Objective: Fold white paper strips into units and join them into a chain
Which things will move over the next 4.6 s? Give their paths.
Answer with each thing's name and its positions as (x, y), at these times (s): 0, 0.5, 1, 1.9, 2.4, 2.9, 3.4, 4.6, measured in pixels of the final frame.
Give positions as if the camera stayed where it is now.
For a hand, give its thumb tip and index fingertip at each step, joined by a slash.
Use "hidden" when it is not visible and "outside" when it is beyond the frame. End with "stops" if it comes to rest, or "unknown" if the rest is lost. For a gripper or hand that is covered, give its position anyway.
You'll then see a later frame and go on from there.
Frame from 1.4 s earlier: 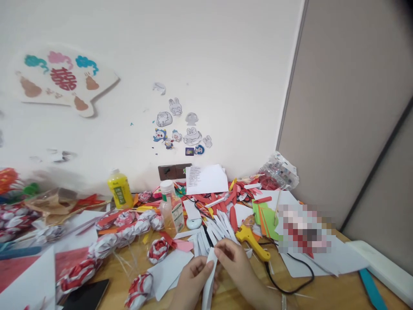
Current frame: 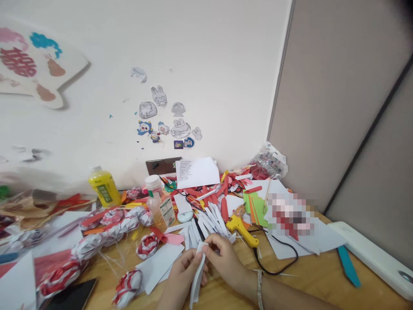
white paper strip: (197, 274) (198, 273) (197, 274) (198, 280) (199, 280) (201, 279) (201, 273) (204, 267)
right hand: (205, 246)/(205, 253) (204, 249)/(206, 256) (205, 248)/(204, 256) (204, 249)/(207, 258) (204, 250)/(207, 260) (206, 250)/(208, 260) (210, 245)/(212, 255) (207, 244)/(208, 252)

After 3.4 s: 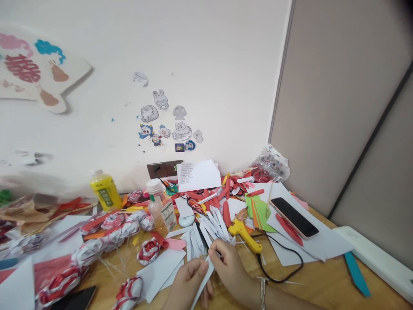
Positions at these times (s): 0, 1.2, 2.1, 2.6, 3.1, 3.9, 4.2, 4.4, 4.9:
white paper strip: (204, 281) (206, 274) (210, 260) (211, 269) (210, 265) (208, 264) (208, 266) (208, 265) (210, 274)
left hand: (211, 259)/(211, 282) (209, 258)/(210, 280) (206, 258)/(210, 277) (214, 267)/(203, 283) unknown
right hand: (212, 251)/(215, 261) (209, 250)/(211, 258) (219, 234)/(219, 247) (211, 244)/(214, 258) (216, 236)/(218, 250) (211, 299)/(209, 301) (218, 254)/(215, 255) (214, 252)/(211, 255) (211, 257)/(207, 256)

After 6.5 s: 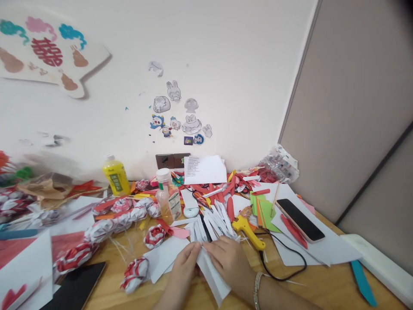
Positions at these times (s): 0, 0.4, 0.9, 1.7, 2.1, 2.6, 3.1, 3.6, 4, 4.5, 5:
white paper strip: (213, 275) (216, 276) (218, 272) (213, 277) (215, 274) (220, 277) (205, 235) (201, 233) (202, 233) (207, 233) (206, 233)
left hand: (205, 243)/(207, 255) (207, 245)/(207, 257) (207, 245)/(206, 255) (206, 246)/(203, 257) (207, 247)/(204, 259) (213, 255)/(207, 269) (199, 238)/(198, 243) (202, 242)/(200, 252) (201, 241)/(199, 251) (208, 245)/(201, 254) (211, 250)/(202, 256)
right hand: (210, 251)/(202, 250) (212, 245)/(209, 252) (211, 248)/(211, 252) (210, 250)/(212, 257) (211, 250)/(212, 256) (210, 252)/(213, 260) (205, 253)/(204, 253) (210, 252)/(203, 249) (206, 256)/(203, 255) (209, 249)/(207, 247) (211, 250)/(207, 246)

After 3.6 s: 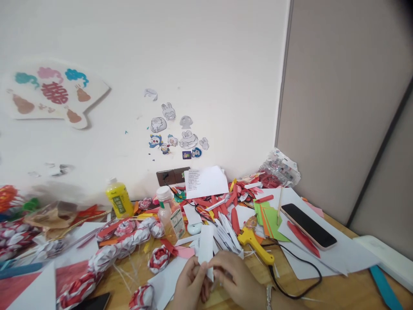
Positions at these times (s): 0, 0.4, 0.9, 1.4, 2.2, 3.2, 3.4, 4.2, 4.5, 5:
white paper strip: (206, 251) (207, 250) (212, 249) (211, 249) (212, 251) (208, 255) (208, 253) (215, 285) (218, 286) (218, 289)
left hand: (208, 260)/(206, 271) (207, 259)/(206, 270) (214, 263)/(208, 274) (217, 268)/(208, 276) (215, 266)/(210, 277) (215, 264)/(210, 272) (216, 266)/(211, 274) (213, 264)/(214, 277) (216, 265)/(216, 279) (211, 262)/(215, 279)
right hand: (216, 271)/(209, 268) (213, 275)/(209, 275) (215, 267)/(214, 266) (218, 268)/(213, 264) (218, 269)/(212, 261) (218, 271)/(210, 261) (218, 268)/(212, 256) (217, 268)/(210, 256) (217, 266)/(214, 261) (216, 268)/(208, 268)

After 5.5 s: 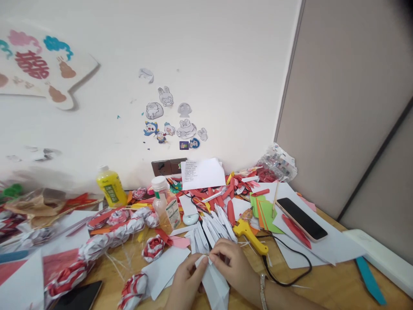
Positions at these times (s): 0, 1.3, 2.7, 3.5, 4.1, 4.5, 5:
white paper strip: (214, 281) (212, 285) (209, 286) (208, 260) (204, 243) stops
left hand: (212, 257)/(212, 269) (209, 256)/(209, 263) (208, 256)/(208, 265) (198, 250)/(198, 260) (204, 254)/(203, 265) (207, 252)/(205, 269) (208, 251)/(206, 269)
right hand: (211, 256)/(211, 263) (210, 259)/(215, 268) (210, 261)/(217, 272) (222, 239)/(220, 247) (215, 262)/(204, 262) (209, 263)/(208, 261) (208, 266)/(209, 268)

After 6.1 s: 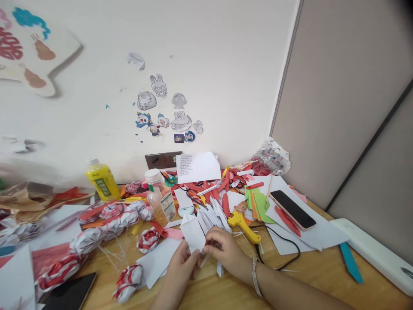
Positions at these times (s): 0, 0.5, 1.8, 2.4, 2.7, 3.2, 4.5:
right hand: (202, 249)/(204, 250) (204, 247)/(209, 251) (205, 246)/(213, 254) (206, 246)/(213, 255) (206, 248)/(209, 253) (207, 248)/(209, 253) (207, 244)/(212, 252)

